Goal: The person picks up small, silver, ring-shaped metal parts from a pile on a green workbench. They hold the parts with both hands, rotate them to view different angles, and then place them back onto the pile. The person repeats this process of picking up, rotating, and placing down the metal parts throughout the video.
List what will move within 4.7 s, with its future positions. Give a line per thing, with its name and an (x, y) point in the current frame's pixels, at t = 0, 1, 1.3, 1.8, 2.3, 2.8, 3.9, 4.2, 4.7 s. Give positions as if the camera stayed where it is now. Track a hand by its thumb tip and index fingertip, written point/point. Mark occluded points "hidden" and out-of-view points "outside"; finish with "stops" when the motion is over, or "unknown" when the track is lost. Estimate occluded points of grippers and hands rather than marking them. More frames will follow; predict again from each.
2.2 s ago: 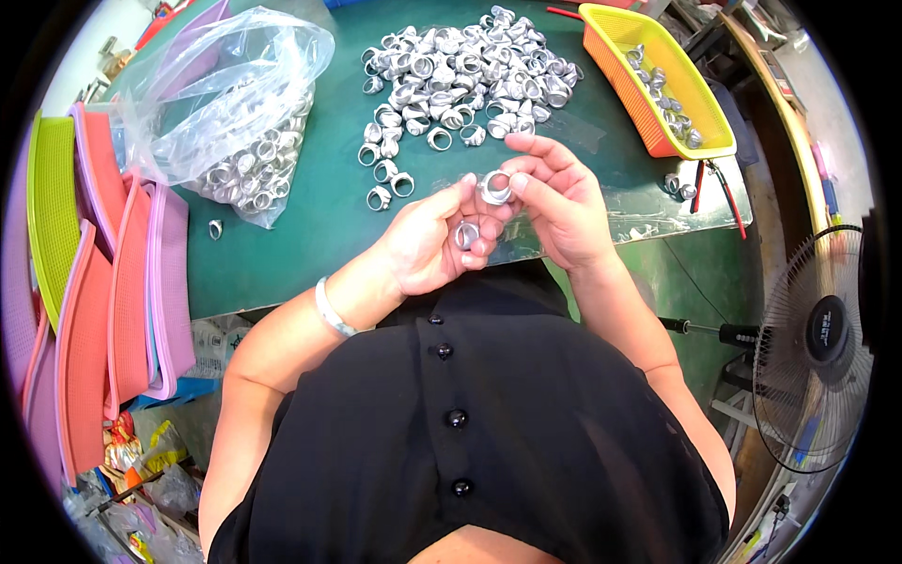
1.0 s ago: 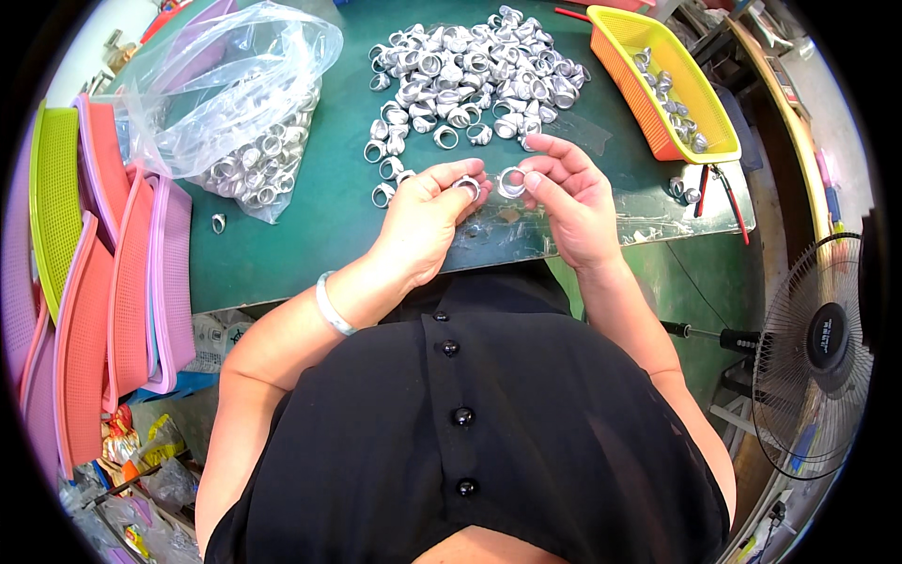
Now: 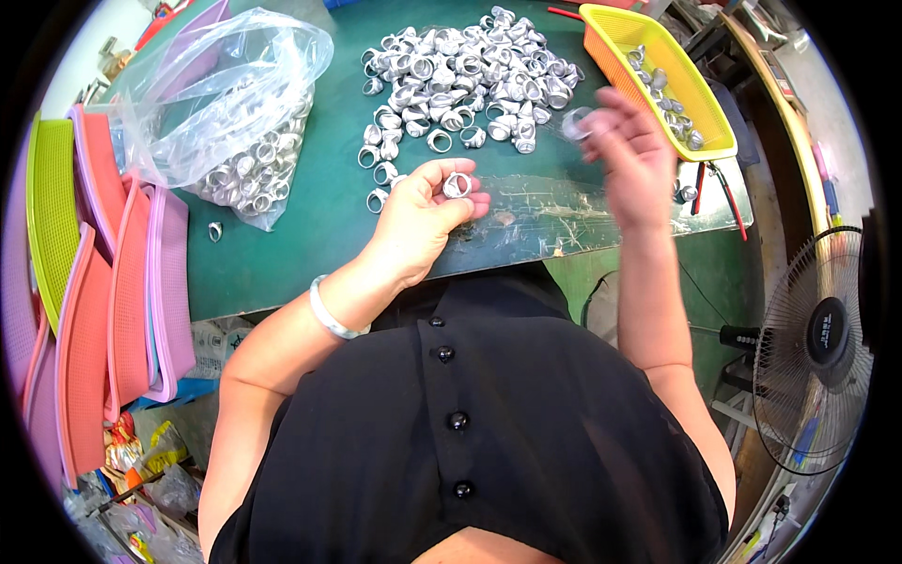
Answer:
silver metal ring: (457, 185) hidden hidden hidden (448, 210) stops
silver metal ring: (499, 127) (503, 131) (490, 154) (496, 178) (480, 175) (481, 178) stops
left hand: (475, 201)/(474, 168) (467, 185)/(474, 178) (478, 173)/(482, 167) (482, 180)/(488, 182) (465, 169)/(478, 180) (465, 171)/(477, 183) (465, 173)/(477, 192) (461, 173)/(479, 186) (465, 185)/(485, 170)
right hand: (598, 122)/(601, 95) (511, 125)/(506, 95) (508, 143)/(504, 120) (499, 166)/(489, 144) (495, 182)/(483, 154) (485, 200)/(484, 146) (484, 205)/(503, 138) stops

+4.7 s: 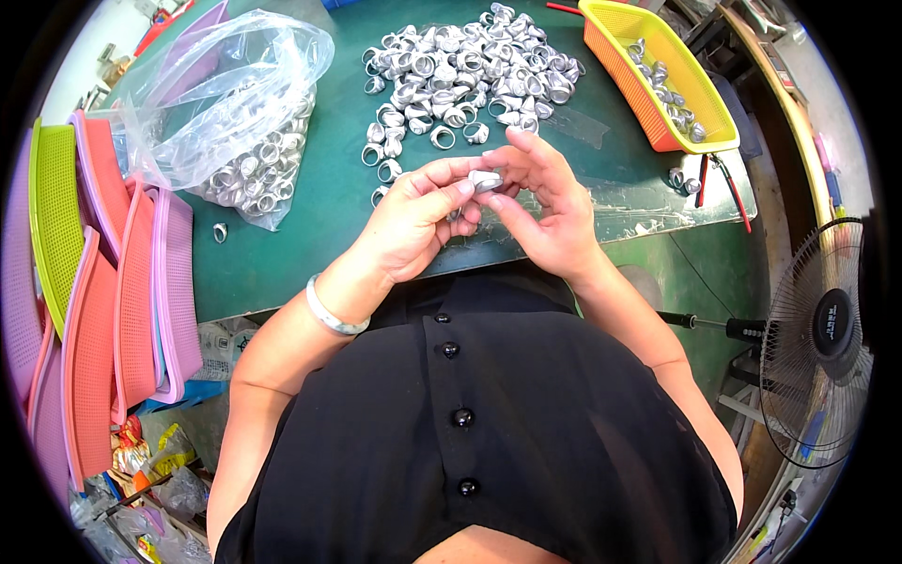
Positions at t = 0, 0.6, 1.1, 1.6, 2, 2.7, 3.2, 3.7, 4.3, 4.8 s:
silver metal ring: (452, 213) (446, 205) (441, 199) (443, 203) hidden hidden hidden (456, 231) (448, 233) (447, 236)
silver metal ring: (483, 180) (487, 181) (472, 180) (449, 184) (432, 187) (441, 201) (441, 205) (435, 206) (454, 221) (454, 222)
silver metal ring: (476, 133) (476, 133) (476, 133) (482, 133) (486, 181) stops
left hand: (469, 181)/(489, 165) (476, 194)/(485, 159) (479, 195)/(481, 162) (451, 171)/(457, 174) (477, 186)/(477, 169) (483, 199)/(480, 186) (485, 202)/(484, 189) (483, 191)/(483, 185) (460, 168)/(478, 183) (464, 170)/(483, 176)
right hand: (494, 200)/(512, 131) (496, 200)/(526, 123) (508, 179)/(516, 119) (500, 137)/(471, 105) (505, 182)/(468, 119) (501, 193)/(495, 118) (500, 192)/(499, 123) (497, 192)/(498, 125) (495, 200)/(502, 127) (502, 192)/(513, 118)

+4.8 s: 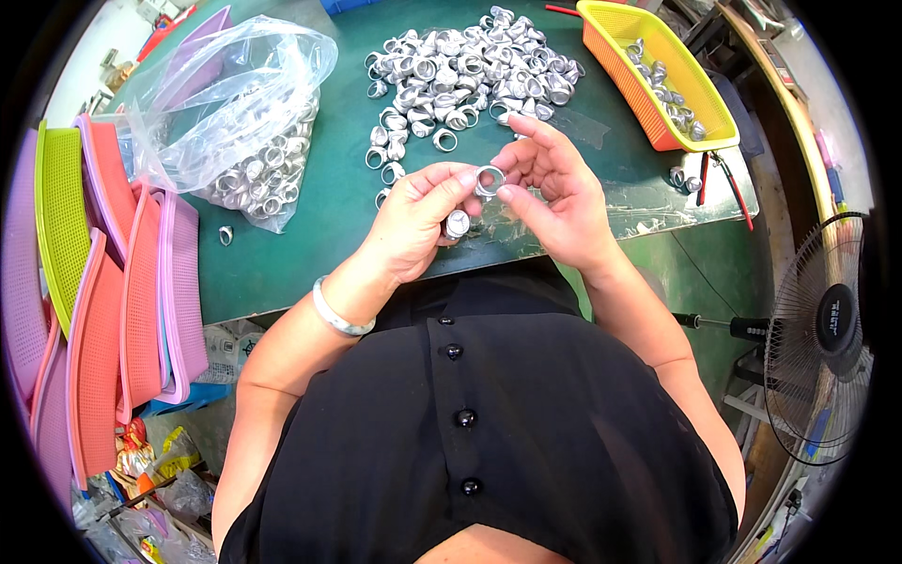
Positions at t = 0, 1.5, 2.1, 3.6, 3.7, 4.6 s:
silver metal ring: (445, 140) (445, 140) (444, 141) (480, 176) stops
left hand: (466, 172)/(485, 177) (222, 81)/(212, 60) (420, 159)/(418, 143) (476, 193)/(486, 186) (476, 193)/(486, 186) (467, 183)/(480, 182)
right hand: (504, 193)/(513, 119) (511, 165)/(506, 119) (450, 151)/(439, 103) (488, 199)/(497, 123) stops

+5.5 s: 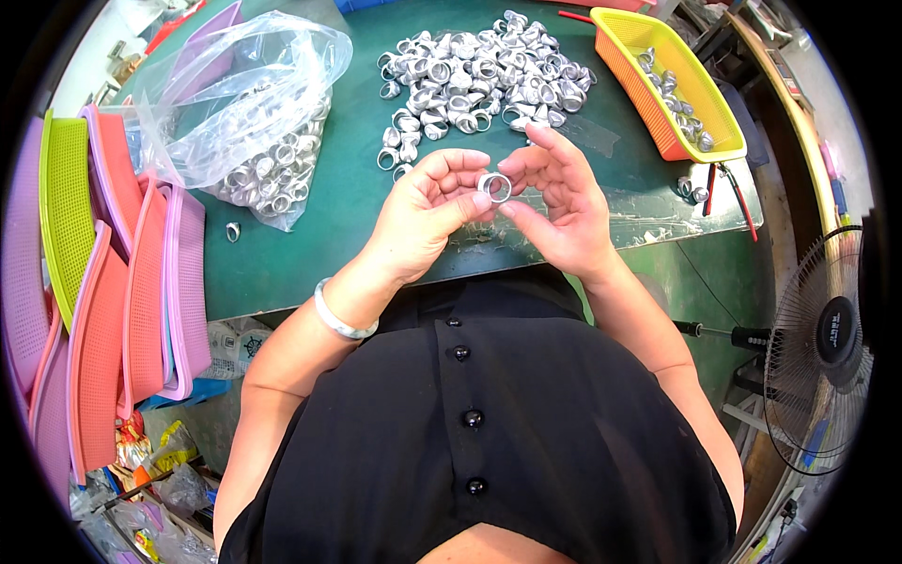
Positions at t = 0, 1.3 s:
silver metal ring: (495, 188) (461, 187)
left hand: (487, 194)/(485, 161) (475, 211)/(463, 147)
right hand: (508, 209)/(529, 128) (508, 137)/(494, 93)

